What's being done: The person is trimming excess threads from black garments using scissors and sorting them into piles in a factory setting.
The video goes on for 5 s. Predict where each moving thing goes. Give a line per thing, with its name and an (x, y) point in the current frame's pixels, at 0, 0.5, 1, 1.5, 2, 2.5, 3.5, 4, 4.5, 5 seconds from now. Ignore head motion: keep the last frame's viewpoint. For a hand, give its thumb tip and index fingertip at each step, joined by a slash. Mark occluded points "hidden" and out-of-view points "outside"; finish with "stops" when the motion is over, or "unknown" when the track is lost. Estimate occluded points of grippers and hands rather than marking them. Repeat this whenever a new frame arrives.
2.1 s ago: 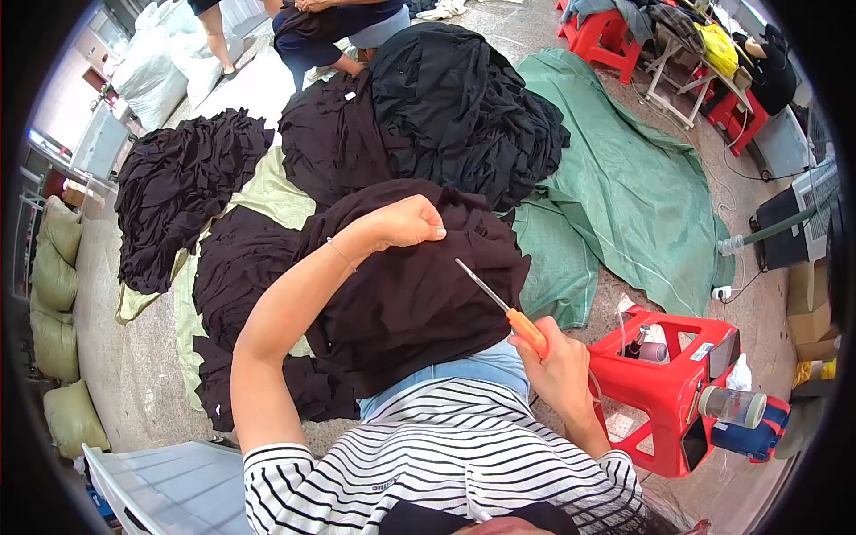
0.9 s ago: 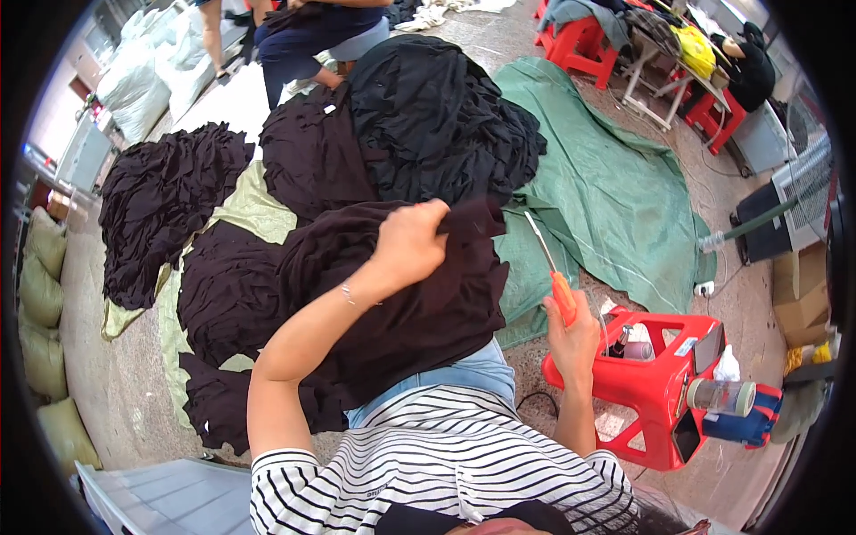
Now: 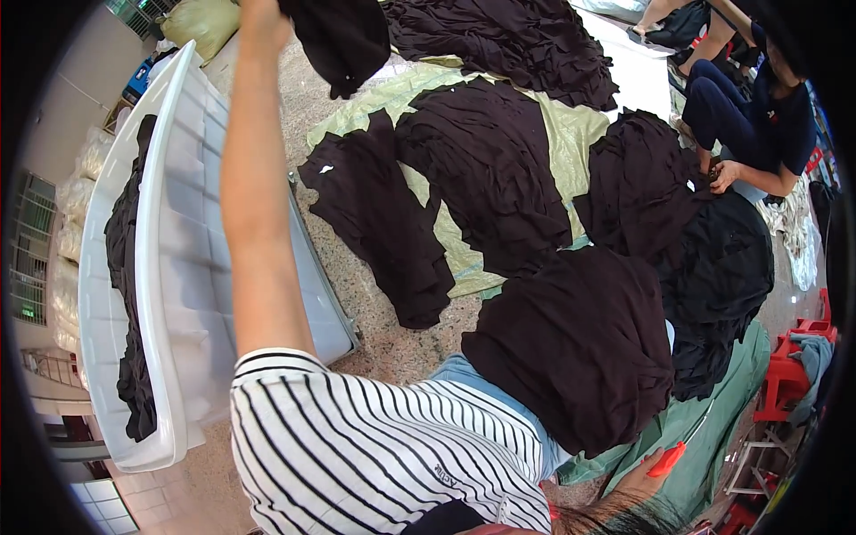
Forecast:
orange-handled spray gun with metal nozzle: (669, 457) (656, 460) (621, 460) (630, 433) (723, 448) (642, 451) (575, 465) (598, 474) (600, 467) (591, 477)
dark brown garment: (341, 37) (643, 386) stops
dark brown garment: (575, 348) (575, 348) (575, 348) (576, 342) (596, 355) (601, 340) (590, 323) (590, 329) (590, 319) (595, 328)
left hand: outside (420, 270)/(418, 267) (555, 353)/(558, 348) (522, 352)/(533, 343) (598, 289)/(604, 265) (591, 410)/(608, 396) (612, 378)/(620, 382) (639, 388)/(648, 388) (644, 378)/(651, 379) (582, 408)/(588, 408)
right hand: (664, 448)/(678, 450) (648, 455)/(651, 459) (618, 453)/(631, 455) (615, 432)/(634, 427) (712, 437)/(732, 435) (632, 445)/(653, 443) (566, 462)/(573, 470) (593, 467)/(598, 476) (593, 461)/(599, 469) (584, 470)/(594, 476)

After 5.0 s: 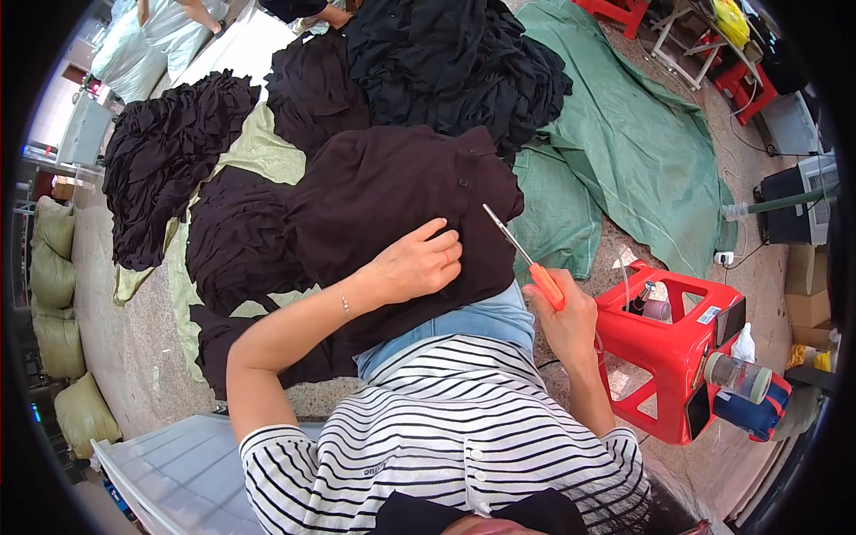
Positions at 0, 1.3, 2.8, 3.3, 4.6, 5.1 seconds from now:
orange-handled spray gun with metal nozzle: (543, 281) (567, 306) (584, 265) (584, 250) (561, 189) (560, 213)
dark brown garment: (395, 214) (395, 203) (404, 206) (362, 179) (239, 344) (239, 344)
left hand: (446, 271)/(448, 265) (462, 247)/(481, 215) (461, 224)/(471, 185) (358, 117)/(359, 106) (314, 360)/(315, 356) (365, 247)/(343, 212)
right hand: (526, 289)/(545, 275) (546, 311)/(567, 302) (565, 268)/(582, 263) (568, 253)/(581, 246) (545, 197)/(555, 188) (544, 215)/(561, 206)

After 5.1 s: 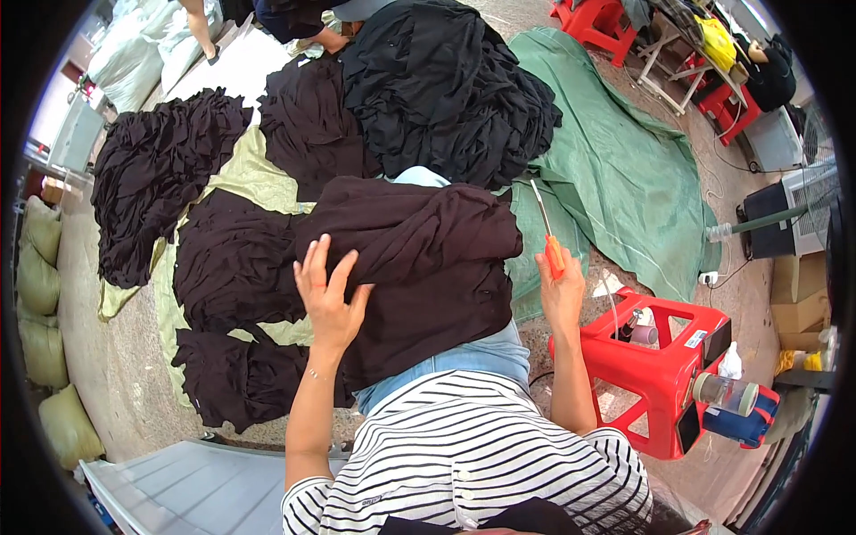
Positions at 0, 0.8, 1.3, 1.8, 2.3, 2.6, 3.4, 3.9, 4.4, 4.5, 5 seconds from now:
orange-handled spray gun with metal nozzle: (554, 251) (522, 201) (492, 208) (606, 164) (531, 226) (518, 303) (510, 299) (522, 277) (533, 280) (543, 298) (528, 313)
dark brown garment: (415, 267) (409, 273) (416, 278) (395, 256) (404, 273) (404, 272) (403, 270) (401, 269) (404, 275) stops
left hand: (365, 286)/(344, 252) (404, 365)/(407, 338) (382, 275)/(385, 243) (249, 224)/(244, 229) (391, 261)/(390, 254) (425, 253)/(430, 239) (419, 243)/(420, 234) (434, 214)/(435, 205) (441, 219)/(436, 208) (446, 248)/(435, 234) (441, 237)/(418, 247)
right hand: (539, 254)/(555, 245) (508, 208)/(524, 206) (486, 235)/(482, 196) (565, 177)/(585, 140) (517, 243)/(525, 205) (505, 313)/(519, 294) (498, 309)/(522, 302) (510, 287)/(535, 284) (517, 289)/(534, 282) (525, 306)/(541, 296) (513, 321)/(535, 317)

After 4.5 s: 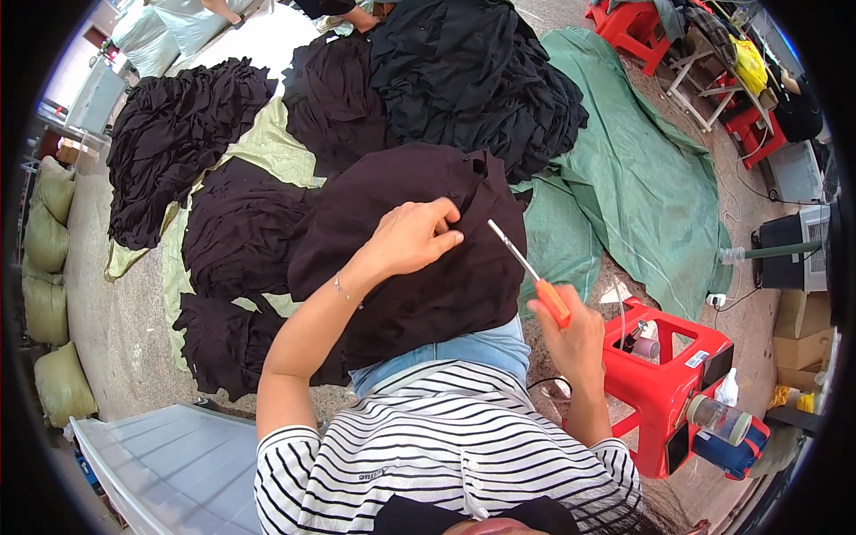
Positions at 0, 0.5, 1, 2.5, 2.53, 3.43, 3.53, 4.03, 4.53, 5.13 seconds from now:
orange-handled spray gun with metal nozzle: (550, 297) (533, 310) (572, 275) (584, 225) (580, 221) (571, 231) (573, 243) (570, 270) (511, 216) (539, 93)
dark brown garment: (415, 261) (415, 259) (428, 243) (165, 288) (158, 295) (242, 350) stops
dark brown garment: hidden hidden hidden (418, 258) (418, 258) (418, 258) (418, 258) (423, 253) (418, 255) (432, 244)
left hand: (457, 236)/(447, 221) (453, 224)/(429, 232) (445, 148)/(412, 135) unknown
right hand: (531, 303)/(548, 295) (518, 318)/(540, 316) (553, 275)/(568, 275) (566, 224)/(578, 214) (563, 220)/(576, 211) (555, 238)/(570, 237) (558, 246)/(572, 244) (557, 273)/(569, 260) (514, 235)/(520, 186) (536, 115)/(546, 73)

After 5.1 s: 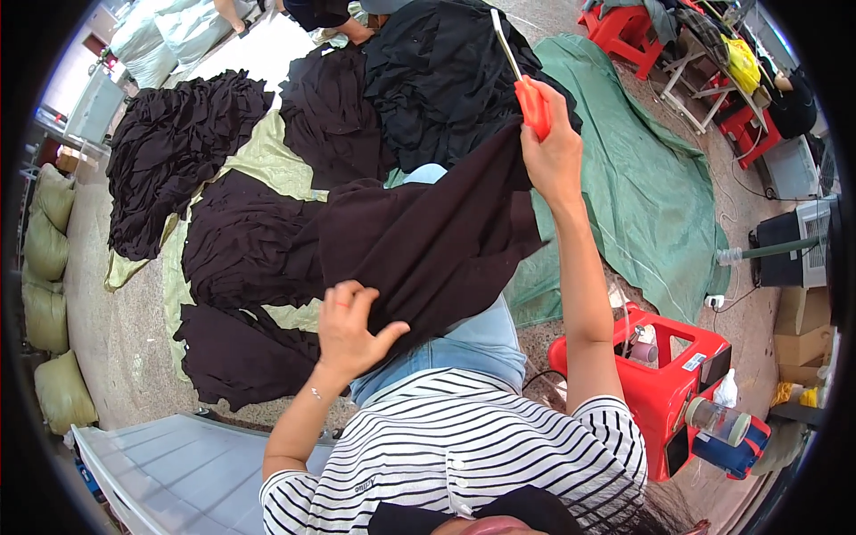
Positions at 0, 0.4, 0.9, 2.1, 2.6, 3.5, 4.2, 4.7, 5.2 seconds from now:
orange-handled spray gun with metal nozzle: (531, 103) (563, 127) (477, 125) (406, 345) (427, 342) stops
dark brown garment: (428, 254) (411, 255) (405, 254) (417, 245) (417, 245) (423, 253) (412, 255) stops
small black thread snips: hidden hidden hidden hidden hidden (687, 336) (425, 202) (422, 201) (431, 190)
left hand: (402, 324)/(374, 296) (323, 333)/(319, 332) (323, 282)/(304, 261) (327, 198)/(331, 190) (339, 178)/(343, 169) (411, 229)/(402, 206) (409, 213)/(405, 211) stops
right hand: (529, 125)/(537, 83) (560, 147)/(569, 103) (481, 145)/(482, 98) (411, 362)/(392, 323) (671, 381)/(690, 383) (683, 344)/(686, 343) (435, 206)/(447, 197) (430, 203)/(444, 198) (438, 191)/(453, 182)

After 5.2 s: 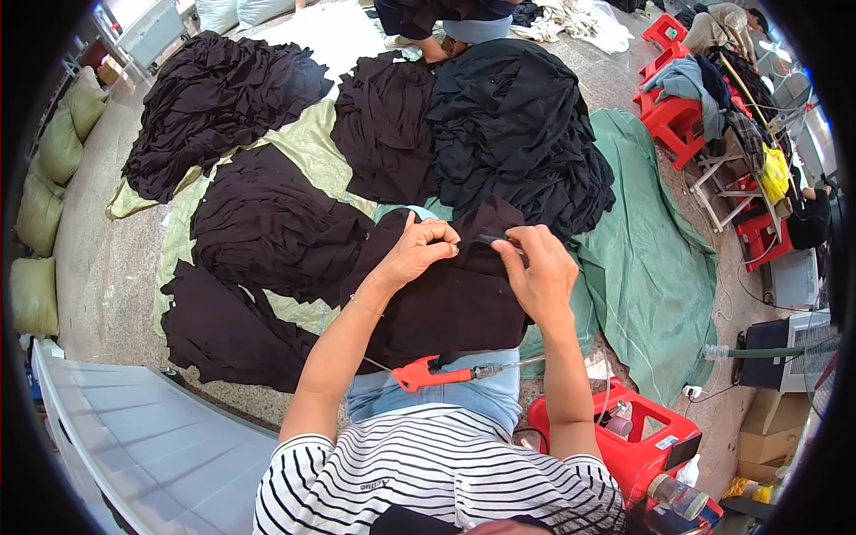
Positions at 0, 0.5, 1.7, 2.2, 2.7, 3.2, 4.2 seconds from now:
dark brown garment: (448, 290) (445, 292) (449, 290) (468, 292) (463, 289) (467, 293) (463, 285)
small black thread snips: (492, 239) (472, 247) (523, 256) hidden hidden hidden hidden
left hand: (456, 249)/(451, 254) (452, 252)/(450, 256) (454, 253)/(453, 257) (454, 269)/(451, 262) (436, 258)/(437, 247) (451, 273)/(451, 265) (451, 266)/(447, 256)
right hand: (498, 242)/(514, 239) (479, 251)/(495, 251) (505, 241)/(506, 244) (631, 356)/(631, 354) (644, 471)/(655, 471) (651, 474)/(660, 473) (444, 371)/(432, 352)

